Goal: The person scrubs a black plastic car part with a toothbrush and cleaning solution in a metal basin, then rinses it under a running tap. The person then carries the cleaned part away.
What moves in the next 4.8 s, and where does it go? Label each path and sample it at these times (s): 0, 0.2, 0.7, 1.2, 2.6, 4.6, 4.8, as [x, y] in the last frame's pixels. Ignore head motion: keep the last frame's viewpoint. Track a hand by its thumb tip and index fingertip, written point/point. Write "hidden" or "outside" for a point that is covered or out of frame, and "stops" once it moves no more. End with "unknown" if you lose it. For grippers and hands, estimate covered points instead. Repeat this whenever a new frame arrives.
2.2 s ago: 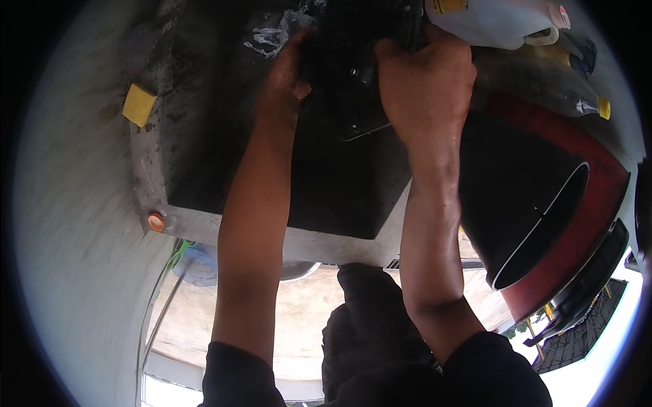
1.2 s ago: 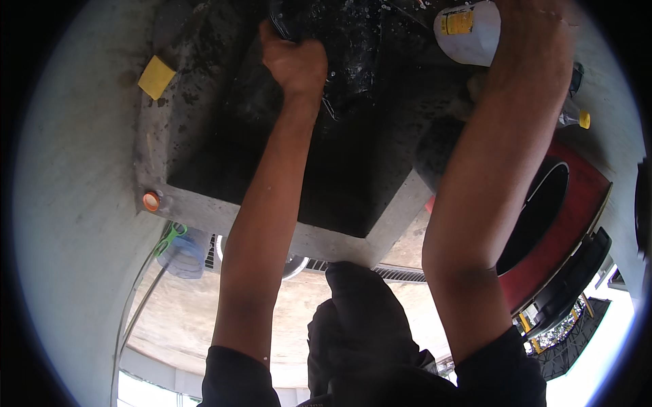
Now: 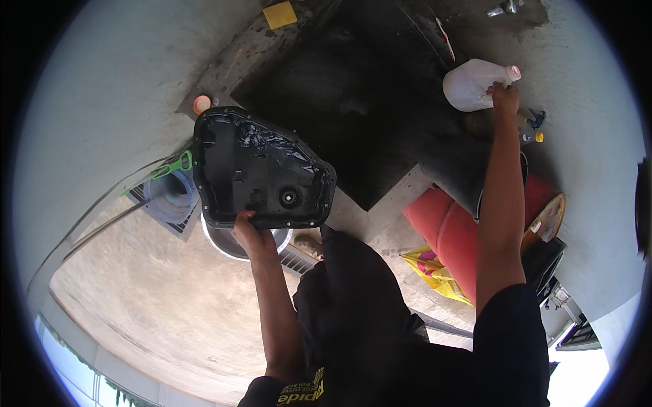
black oil pan car part: [259, 173] [232, 213] [201, 326] [209, 358] [202, 322] [229, 253] [238, 254]
white plastic jug: [476, 84] [409, 115] outside outside [339, 280] [501, 87] [501, 87]
toothbrush: [446, 41] [446, 41] [446, 41] [446, 41] [446, 41] [462, 36] [457, 22]
left hand: [247, 213]/[244, 201] [240, 248]/[236, 244] [225, 338]/[205, 333] [232, 364]/[213, 359] [223, 339]/[211, 327] [244, 294]/[237, 279] [250, 286]/[241, 274]
right hand: [493, 82]/[498, 86] [448, 80]/[459, 78] [220, 377]/[203, 372] [220, 403]/[214, 401] [358, 246]/[361, 220] [434, 46]/[441, 48] [437, 42]/[445, 41]

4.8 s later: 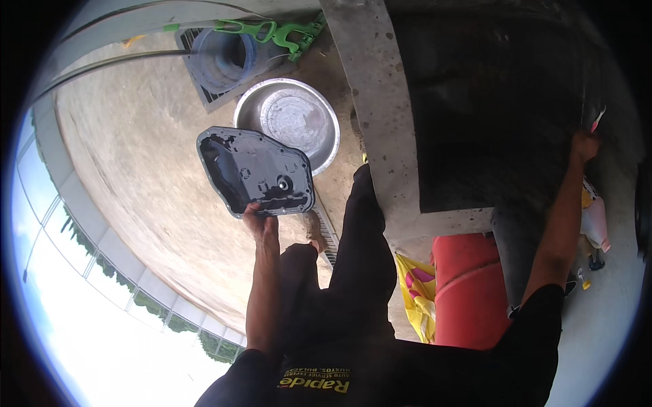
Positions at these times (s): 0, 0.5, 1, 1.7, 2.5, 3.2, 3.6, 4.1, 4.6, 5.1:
black oil pan car part: [254, 173] [265, 182] [270, 146] [278, 120] [281, 125] stops
toothbrush: [596, 122] [251, 186] [255, 165] [267, 128] [276, 147] [279, 154] [270, 152] [282, 151] [277, 147] [264, 147]
left hand: [248, 215]/[244, 196] [270, 207]/[267, 205] [282, 162]/[279, 161] [284, 135]/[281, 133] [279, 146]/[278, 151] [282, 149]/[284, 154] [281, 150]/[282, 151] [282, 147]/[283, 151] [282, 143]/[284, 148] [278, 141]/[283, 148]
right hand: [569, 118]/[574, 123] [293, 165]/[290, 154] [272, 147]/[272, 143] [279, 119]/[278, 115] [286, 131]/[288, 129] [286, 137]/[287, 134] [281, 137]/[282, 135] [293, 134]/[294, 131] [288, 130]/[290, 127] [273, 131]/[275, 127]

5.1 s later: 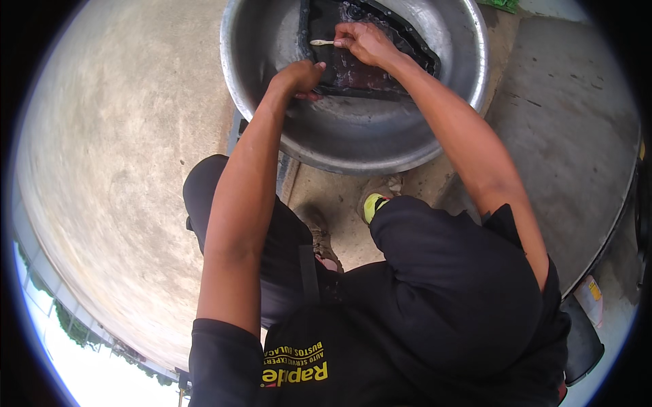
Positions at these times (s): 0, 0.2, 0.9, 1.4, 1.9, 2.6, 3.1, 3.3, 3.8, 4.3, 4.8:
toothbrush: [330, 42] [342, 27] [334, 37] [337, 23] [337, 25] [329, 19] [343, 18] [351, 34] [360, 16] [380, 45] [428, 45]
left hand: [327, 63]/[317, 83] [327, 60]/[317, 81] [326, 64]/[311, 79] [326, 65]/[310, 82] [337, 67]/[317, 85] [339, 77]/[321, 98] [341, 78]/[321, 98] [336, 75]/[316, 94] [339, 76]/[321, 94] [346, 48]/[333, 39] [398, 64]/[410, 40]
right hand: [339, 41]/[344, 39] [344, 34]/[349, 33] [339, 38]/[342, 36] [347, 25]/[349, 25] [341, 27]/[335, 34] [336, 24]/[336, 29] [347, 32]/[348, 34] [358, 49]/[358, 44] [364, 28]/[367, 27] [392, 46]/[396, 48] [439, 52]/[445, 61]

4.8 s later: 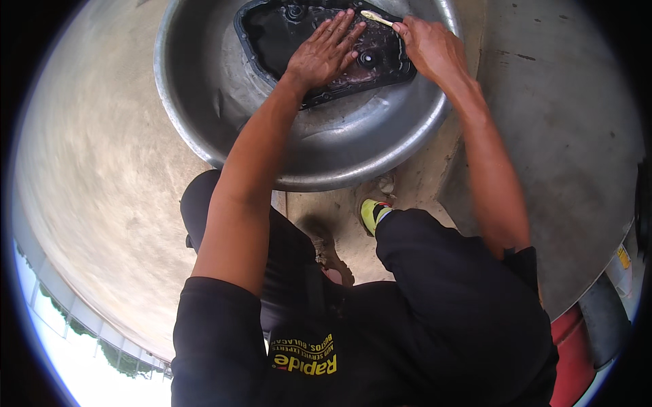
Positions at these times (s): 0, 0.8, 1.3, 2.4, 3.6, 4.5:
toothbrush: [382, 20] [358, 25] [350, 29] [347, 54] [372, 61] [354, 35]
left hand: [357, 51]/[362, 21] [333, 46]/[327, 17] [337, 57]/[334, 28] [288, 90]/[314, 75] [320, 78]/[337, 54] [327, 63]/[328, 32]
right hand: [396, 25]/[408, 33] [381, 42]/[377, 30] [373, 46]/[372, 36] [373, 43]/[366, 42] [382, 45]/[389, 44] [368, 31]/[375, 30]

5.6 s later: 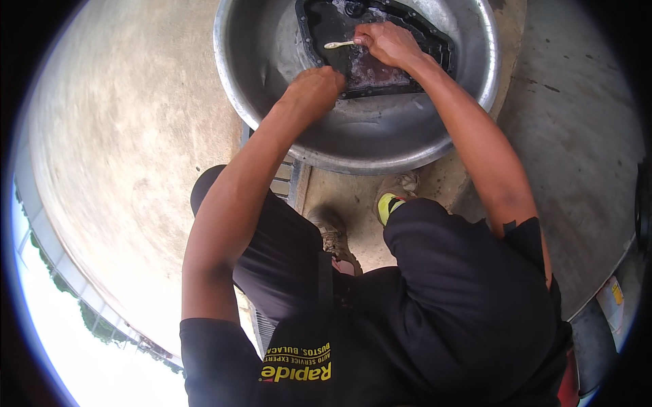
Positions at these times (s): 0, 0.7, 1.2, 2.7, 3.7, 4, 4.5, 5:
black oil pan car part: [369, 46] [367, 47] [369, 45] [379, 50] [374, 53] [377, 54] stops
toothbrush: [344, 43] [315, 51] [307, 38] [331, 65] [323, 44] [368, 78] [356, 87] [369, 90]
left hand: [326, 89]/[336, 89] [343, 95]/[345, 94] [343, 91]/[343, 83] [321, 48]/[322, 44] [311, 41]/[319, 32] [330, 61]/[333, 38] [328, 105]/[354, 71] [334, 105]/[360, 74]
right hand: [353, 36]/[355, 36] [329, 34]/[333, 34] [325, 23]/[326, 25] [341, 69]/[354, 63] [338, 46]/[351, 47] [365, 65]/[378, 59] [367, 75]/[367, 70] [378, 79]/[378, 72]

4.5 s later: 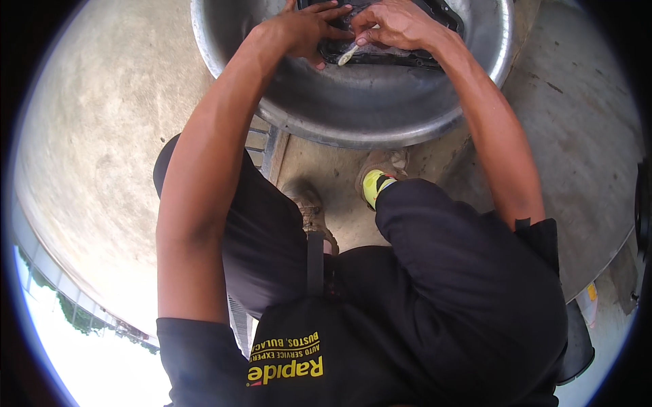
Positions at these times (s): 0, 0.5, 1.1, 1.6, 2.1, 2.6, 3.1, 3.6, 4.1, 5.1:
black oil pan car part: [377, 22] [380, 25] [377, 22] [364, 24] [362, 16] [364, 18] [360, 20] [364, 21] [364, 19] [373, 20]
toothbrush: [352, 52] [366, 57] [399, 31] outside outside [436, 36] [436, 52] [399, 59] [410, 17] outside
left hand: [316, 68]/[350, 36] [324, 69]/[356, 39] [349, 62]/[350, 51] [345, 33]/[351, 3] [371, 27]/outside [386, 38]/[405, 17] [403, 53]/[423, 33] [378, 36]/[398, 2] [366, 19]/outside [342, 52]/[349, 51]
right hand: [367, 41]/[367, 35] [378, 46]/[379, 39] [404, 24]/[406, 22] [392, 7]/[398, 8] [396, 3]/[402, 6] [453, 34]/[459, 37] [449, 48]/[455, 47] [419, 58]/[423, 58] [423, 24]/[429, 29] outside

